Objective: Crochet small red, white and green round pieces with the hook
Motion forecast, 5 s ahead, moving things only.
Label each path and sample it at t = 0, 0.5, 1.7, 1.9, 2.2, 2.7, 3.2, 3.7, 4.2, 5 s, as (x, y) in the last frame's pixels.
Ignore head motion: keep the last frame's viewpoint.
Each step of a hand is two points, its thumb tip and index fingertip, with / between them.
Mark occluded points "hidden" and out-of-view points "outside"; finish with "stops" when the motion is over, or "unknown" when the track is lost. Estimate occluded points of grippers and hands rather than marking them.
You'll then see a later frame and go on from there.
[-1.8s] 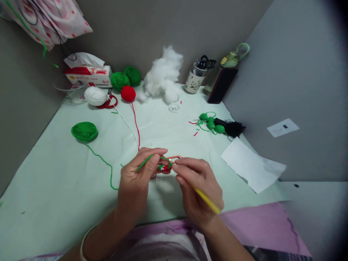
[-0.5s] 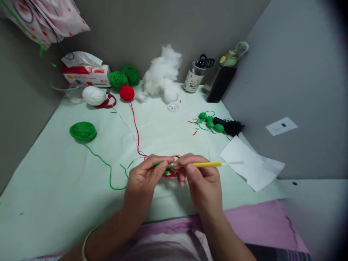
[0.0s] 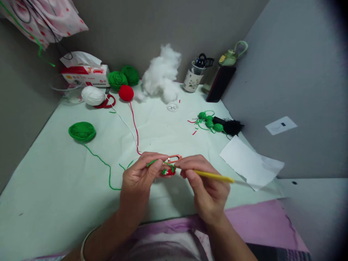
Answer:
yellow-handled crochet hook: (213, 176) (209, 186) (218, 169) (208, 213) (222, 178) (221, 159) (196, 155) (188, 129) (177, 125) (171, 130)
small red, white and green crochet piece: (169, 170) (169, 173) (174, 177) (173, 178) (171, 176) (167, 181) (167, 176) (153, 153) (154, 151) (148, 154)
left hand: (163, 157)/(167, 158) (169, 156)/(165, 162) (171, 161)/(168, 167) (176, 164)/(171, 169) (176, 163)/(170, 168) (175, 165)/(169, 171) (173, 167)/(167, 169) (163, 147)/(153, 142) (157, 144)/(154, 144) (155, 148)/(150, 147)
right hand: (186, 171)/(177, 167) (181, 175)/(176, 169) (194, 167)/(186, 169) (180, 180)/(174, 171) (193, 172)/(188, 167) (203, 162)/(196, 167) (191, 156)/(185, 162) (180, 128)/(179, 130) (170, 126)/(160, 130) (162, 137)/(166, 145)

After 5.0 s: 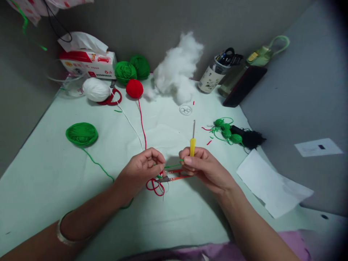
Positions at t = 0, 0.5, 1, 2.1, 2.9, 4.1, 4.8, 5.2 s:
yellow-handled crochet hook: (192, 147) (183, 149) (181, 155) (174, 158) (192, 144) (180, 156) (184, 151) (182, 154)
small red, white and green crochet piece: (161, 174) (162, 175) (151, 175) (160, 173) (165, 163) (166, 165) (154, 161) (155, 170)
left hand: (169, 165)/(162, 163) (171, 174)/(165, 177) (161, 178)/(158, 180) (169, 166)/(163, 171) (169, 159)/(169, 157) (170, 162)/(162, 162) (164, 157)/(153, 162) (171, 167)/(162, 173)
right hand: (181, 158)/(183, 165) (175, 157)/(177, 168) (173, 164)/(179, 173) (167, 164)/(173, 173) (179, 148)/(175, 150) (166, 167)/(168, 163) (175, 155)/(177, 161) (172, 161)/(178, 166)

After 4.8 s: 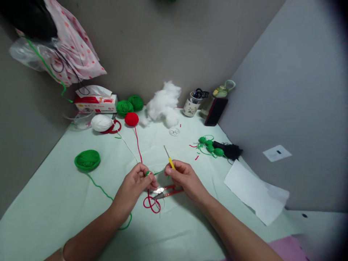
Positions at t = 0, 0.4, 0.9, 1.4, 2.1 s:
yellow-handled crochet hook: (172, 165) (170, 167) (166, 178) (185, 142) (253, 187)
small red, white and green crochet piece: (149, 175) (150, 181) (151, 192) (179, 164) (183, 135)
white tissue sheet: (256, 193) (256, 193) (256, 193) (256, 193) (245, 183)
left hand: (157, 172)/(149, 177) (163, 180)/(156, 186) (161, 193)/(158, 200) (159, 176)/(158, 177) (159, 178)/(158, 181)
right hand: (164, 168)/(168, 175) (162, 173)/(168, 178) (160, 188)/(165, 191) (177, 147)/(183, 155) (246, 184)/(248, 184)

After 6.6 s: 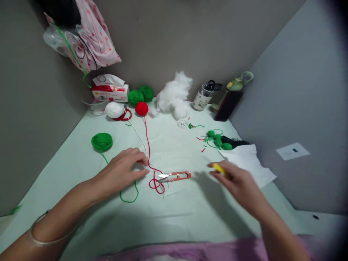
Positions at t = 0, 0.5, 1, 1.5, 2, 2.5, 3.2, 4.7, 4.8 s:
yellow-handled crochet hook: (219, 169) (197, 171) (160, 162) (158, 139) (159, 123) (171, 106) (160, 146) (176, 153) (175, 155)
orange thread snips: (175, 176) (186, 174) stops
red yarn strand: (156, 183) (156, 183) (156, 183) (156, 183) (148, 153) (138, 135) hidden (166, 148) (162, 155)
white yarn strand: (146, 156) (132, 161) (135, 163) (137, 134) stops
left hand: (147, 168)/(146, 169) (124, 157)/(122, 161) (126, 161)/(125, 165) (137, 158)/(139, 158) (153, 142)/(148, 143) (134, 124)/(136, 120) unknown
right hand: (214, 172)/(210, 169) (190, 177)/(188, 175) (157, 170)/(153, 172) (152, 146)/(155, 149) (151, 130)/(151, 128) (157, 108)/(159, 114) (156, 151)/(151, 144) (165, 158)/(163, 164) (165, 159)/(164, 165)

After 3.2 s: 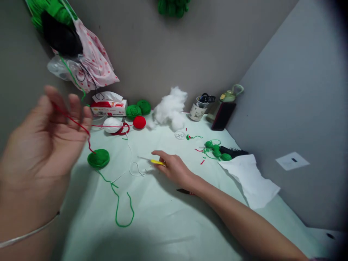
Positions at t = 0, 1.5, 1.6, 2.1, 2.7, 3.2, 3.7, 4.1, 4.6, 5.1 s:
yellow-handled crochet hook: (157, 162) (173, 171) (172, 172) (168, 178) (189, 155) (167, 184) (183, 165) (180, 165) (184, 166) (181, 170)
red yarn strand: hidden (162, 166) (158, 174) (157, 178) (166, 172) (156, 184) (170, 167) (169, 172) (170, 177) (169, 173)
right hand: (153, 168)/(148, 160) (162, 177)/(160, 183) (161, 177)/(161, 184) (159, 182)/(159, 189) (179, 159)/(177, 159) (158, 193)/(158, 200) (174, 171)/(174, 176) (169, 169)/(169, 175) (169, 167)/(169, 172) (169, 173)/(173, 179)

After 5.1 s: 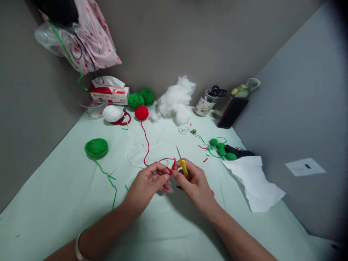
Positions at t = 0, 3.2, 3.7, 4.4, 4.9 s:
yellow-handled crochet hook: (184, 168) hidden (209, 241) (215, 193) (213, 193)
red yarn strand: (171, 170) (176, 185) (180, 189) (180, 195) (176, 192)
left hand: (173, 175)/(169, 175) (179, 184)/(172, 187) (182, 185)/(178, 192) (183, 188)/(178, 200) (178, 182)/(177, 197)

